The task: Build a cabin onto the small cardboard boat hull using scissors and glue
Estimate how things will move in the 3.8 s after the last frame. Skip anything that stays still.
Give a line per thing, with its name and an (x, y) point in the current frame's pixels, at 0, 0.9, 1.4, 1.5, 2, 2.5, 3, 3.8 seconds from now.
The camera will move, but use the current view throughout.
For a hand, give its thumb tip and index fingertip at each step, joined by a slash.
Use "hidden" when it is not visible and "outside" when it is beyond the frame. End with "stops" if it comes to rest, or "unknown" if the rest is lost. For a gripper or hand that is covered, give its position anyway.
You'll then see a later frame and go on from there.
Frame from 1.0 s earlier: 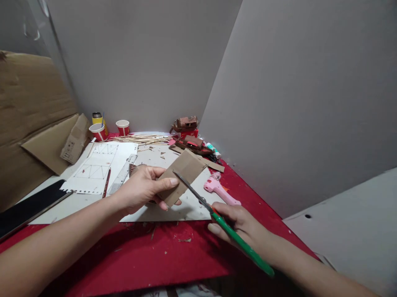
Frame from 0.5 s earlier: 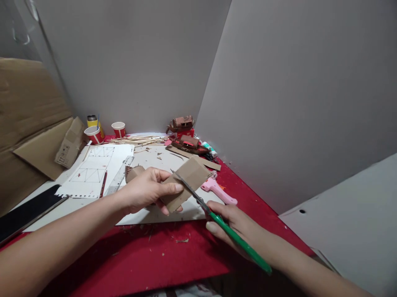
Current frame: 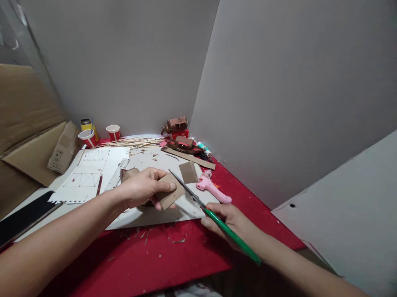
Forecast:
green-handled scissors: (207, 211) (177, 199) (173, 204) (173, 204) (175, 197) (184, 188) (187, 183) (184, 189)
brown cardboard piece: (170, 191) (140, 178) (140, 179) (142, 178) (146, 175) (152, 167) (144, 159) (148, 168)
left hand: (186, 187)/(177, 192) (145, 171)/(142, 168) (145, 174)/(142, 175) (147, 174)/(142, 175) (152, 167)/(145, 167) (158, 161)/(151, 161) (154, 159)/(147, 161) (163, 173)/(160, 179)
right hand: (197, 222)/(212, 227) (167, 210)/(175, 198) (166, 213)/(174, 202) (167, 212)/(174, 203) (167, 204)/(179, 199) (175, 194)/(190, 198) (180, 192)/(188, 186) (178, 202)/(186, 191)

